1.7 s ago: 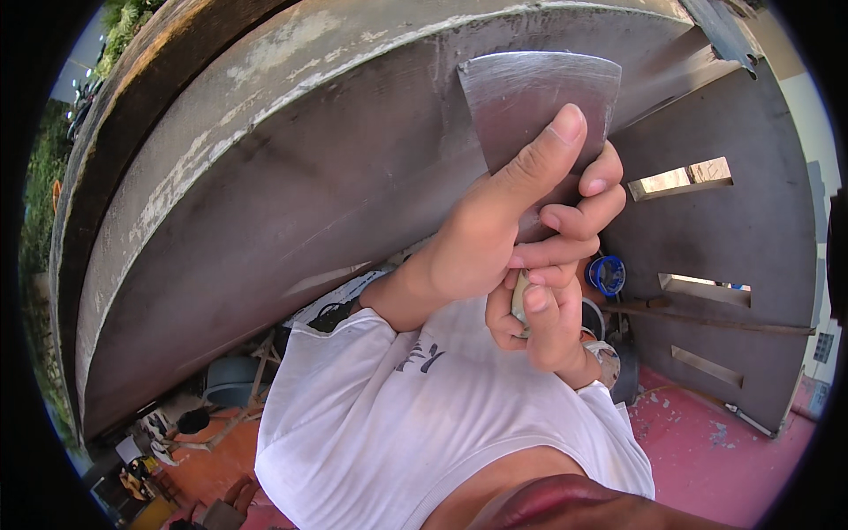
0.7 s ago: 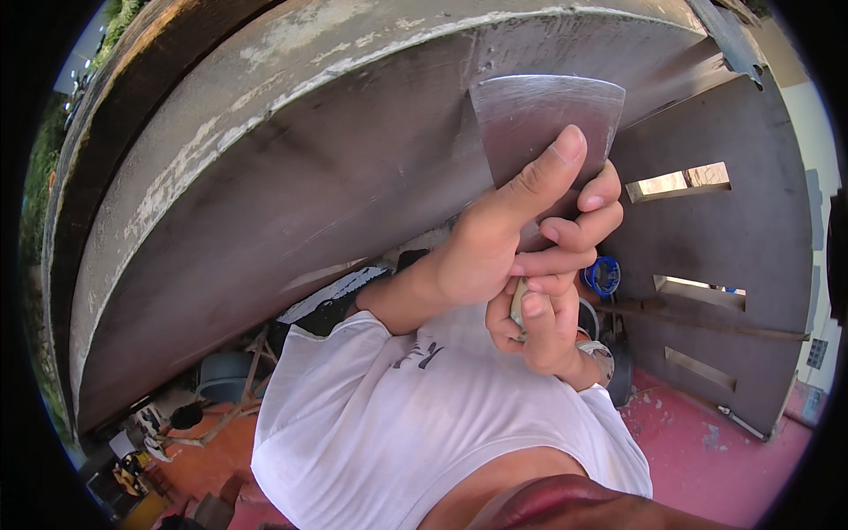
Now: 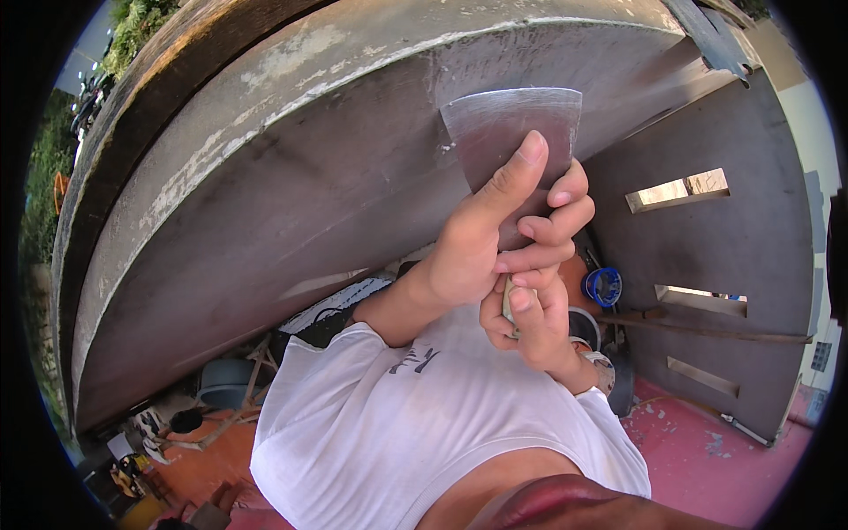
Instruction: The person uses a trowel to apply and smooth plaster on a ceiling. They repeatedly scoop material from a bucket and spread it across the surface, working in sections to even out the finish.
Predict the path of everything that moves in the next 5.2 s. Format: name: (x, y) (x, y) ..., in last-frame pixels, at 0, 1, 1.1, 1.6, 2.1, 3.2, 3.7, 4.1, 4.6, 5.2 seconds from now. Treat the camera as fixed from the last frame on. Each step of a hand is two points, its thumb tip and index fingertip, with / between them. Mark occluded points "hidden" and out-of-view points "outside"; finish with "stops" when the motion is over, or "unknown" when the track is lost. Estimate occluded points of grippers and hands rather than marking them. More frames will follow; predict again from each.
metal putty knife with cream handle: (517, 183) (517, 176) (517, 181) (526, 163) (522, 171) (517, 169) (521, 163) (524, 165) (517, 167) (528, 154)
left hand: (516, 106)/(557, 208) (527, 94)/(563, 209) (525, 98)/(561, 211) (534, 73)/(570, 203) (529, 84)/(571, 205) (521, 79)/(568, 209) (533, 76)/(574, 203) (537, 81)/(574, 204) (524, 79)/(566, 205) (535, 74)/(577, 193)
right hand: (518, 296)/(496, 272) (517, 299)/(495, 271) (515, 297)/(491, 268) (521, 296)/(486, 268) (529, 302)/(487, 275) (526, 310)/(480, 280) (531, 307)/(483, 279) (530, 309)/(488, 275) (521, 307)/(482, 278) (533, 299)/(488, 263)

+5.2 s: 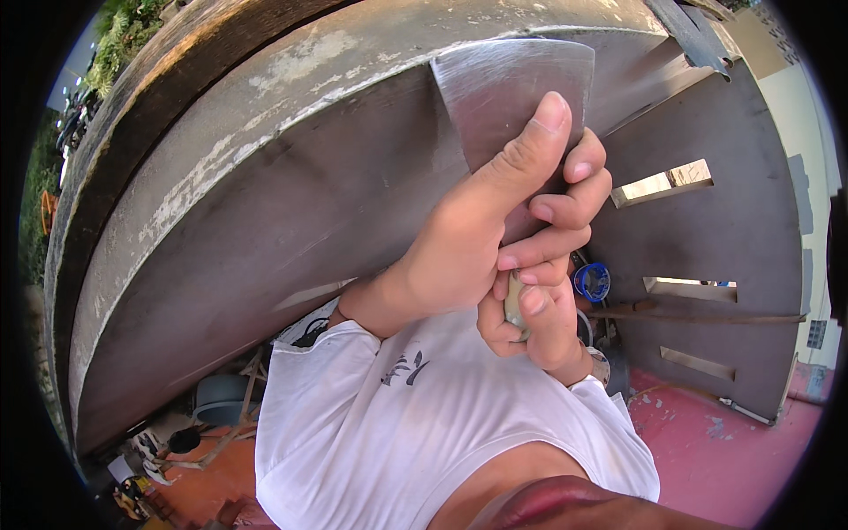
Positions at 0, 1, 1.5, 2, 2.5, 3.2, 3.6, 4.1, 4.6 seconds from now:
metal putty knife with cream handle: (517, 152) (511, 155) (491, 211) (501, 181) (485, 268) (485, 296) (510, 328) (507, 334) (499, 304)
left hand: (524, 76)/(567, 186) (525, 92)/(562, 176) (498, 175)/(511, 213) (529, 142)/(543, 184) (496, 247)/(494, 257) (487, 272)/(488, 276) (518, 326)/(515, 330) (519, 326)/(517, 330) (510, 290)/(509, 295)
right hand: (530, 292)/(482, 261) (535, 279)/(487, 271) (511, 274)/(494, 290) (529, 263)/(490, 273) (502, 298)/(490, 317) (500, 316)/(494, 328) (523, 419)/(517, 417) (488, 389)/(482, 390) (525, 372)/(521, 370)

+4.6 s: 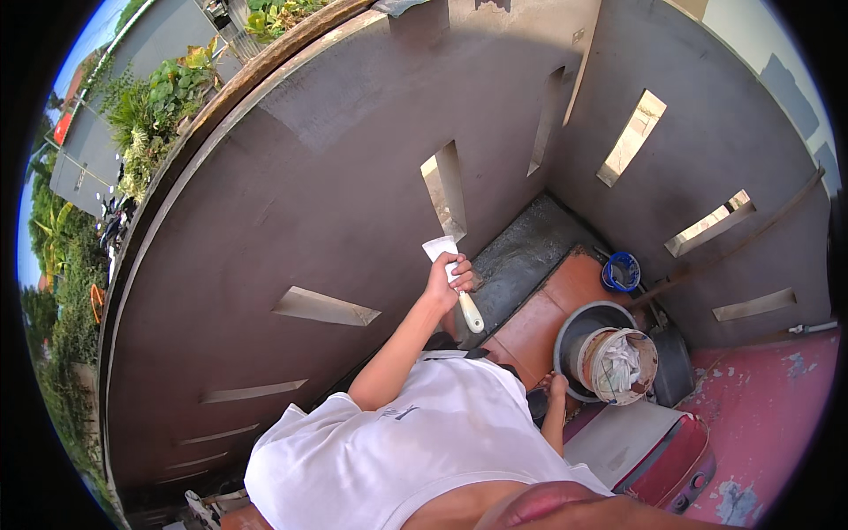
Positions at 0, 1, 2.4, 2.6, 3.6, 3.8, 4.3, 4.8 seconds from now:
metal putty knife with cream handle: (452, 272) (364, 176) (355, 191) (357, 186) (351, 188) (350, 188) (347, 187) (341, 181)
left hand: (459, 257)/(459, 261) (356, 150)/(364, 173) (357, 170)/(359, 188) (360, 165)/(362, 184) (361, 172)/(357, 190) (359, 173)/(356, 191) (357, 173)/(353, 192) (349, 167)/(348, 184)
right hand: (554, 371)/(550, 370) (393, 212)/(392, 189) (383, 236)/(377, 230) (385, 233)/(379, 228) (376, 232)/(367, 226) (374, 234)/(365, 228) (369, 231)/(362, 227) (368, 224)/(362, 224)

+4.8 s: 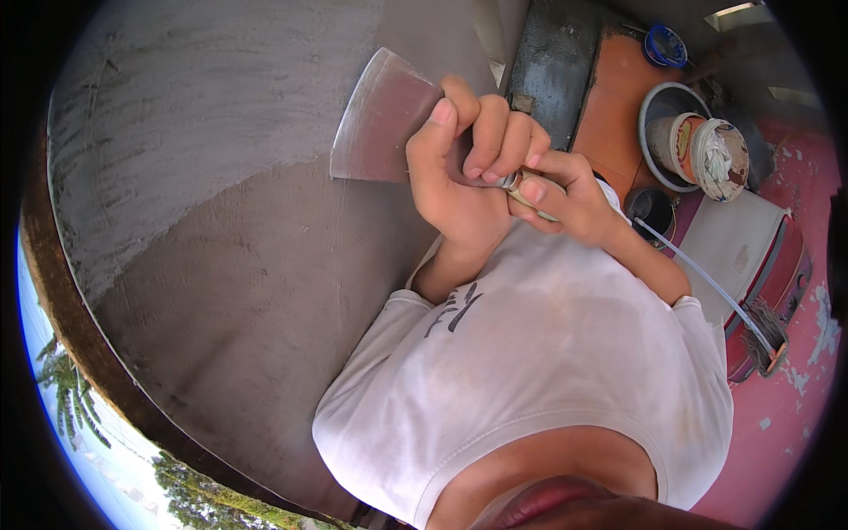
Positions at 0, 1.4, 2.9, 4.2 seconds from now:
metal putty knife with cream handle: (419, 139) (433, 124) (436, 125) (430, 133)
left hand: (437, 110)/(455, 145) (433, 77)/(459, 124) (448, 85)/(471, 122) (445, 89)/(468, 126)
right hand: (526, 184)/(497, 181) (537, 166)/(516, 159) (539, 167)/(527, 160) (540, 167)/(528, 163)

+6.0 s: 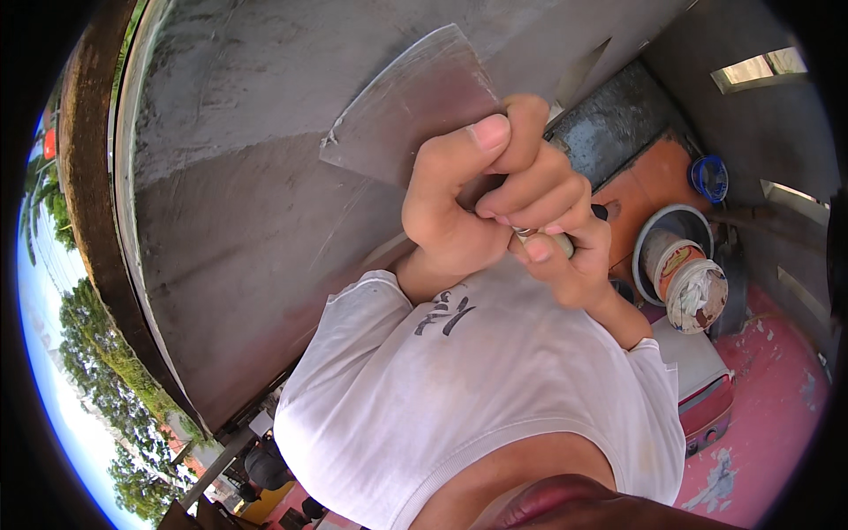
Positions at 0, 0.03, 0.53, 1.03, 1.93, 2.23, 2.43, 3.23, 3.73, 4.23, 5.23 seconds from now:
metal putty knife with cream handle: (444, 143) (448, 152) (470, 134) (460, 133) (403, 121) (425, 124) (440, 136) (459, 141) (497, 128) (501, 124) (497, 112)
left hand: (491, 120)/(486, 169) (492, 127)/(486, 175) (508, 99)/(500, 154) (506, 110)/(497, 164) (455, 98)/(456, 168) (469, 91)/(468, 176) (477, 106)/(475, 178) (494, 113)/(492, 182) (514, 107)/(507, 167) (521, 116)/(499, 182) (520, 123)/(509, 214)
right hand: (531, 244)/(523, 220) (531, 248)/(523, 225) (541, 238)/(529, 212) (538, 248)/(530, 226) (520, 263)/(514, 230) (528, 268)/(519, 240) (532, 272)/(525, 244) (558, 258)/(540, 218) (558, 232)/(546, 201) (551, 248)/(550, 214) (555, 270)/(555, 231)

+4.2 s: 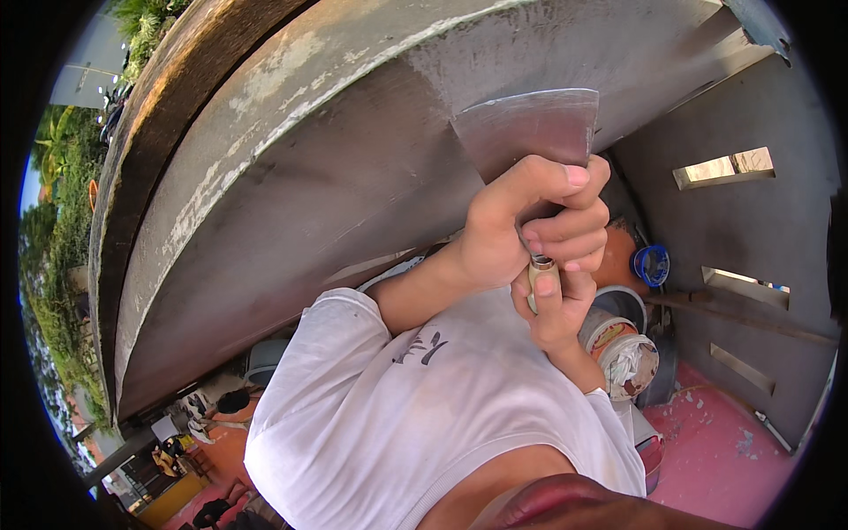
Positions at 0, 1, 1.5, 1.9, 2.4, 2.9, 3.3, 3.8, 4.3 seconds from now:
metal putty knife with cream handle: (533, 175) (555, 163) (560, 241) (591, 256) (528, 211) (517, 214) (526, 199) (532, 197) (525, 206)
left hand: (572, 168)/(537, 209) (613, 164)/(573, 216) (530, 183)/(614, 182) (472, 254)/(560, 165) (474, 172)/(568, 169) (474, 173)/(559, 199) (472, 158)/(568, 195) (475, 159)/(561, 198) (464, 162)/(550, 201)
right hand: (535, 281)/(539, 254) (549, 289)/(550, 261) (562, 299)/(557, 264) (593, 290)/(560, 281) (556, 240)/(532, 273) (540, 248)/(518, 283) (556, 236)/(529, 270) (563, 231)/(538, 264) (552, 239)/(526, 270)

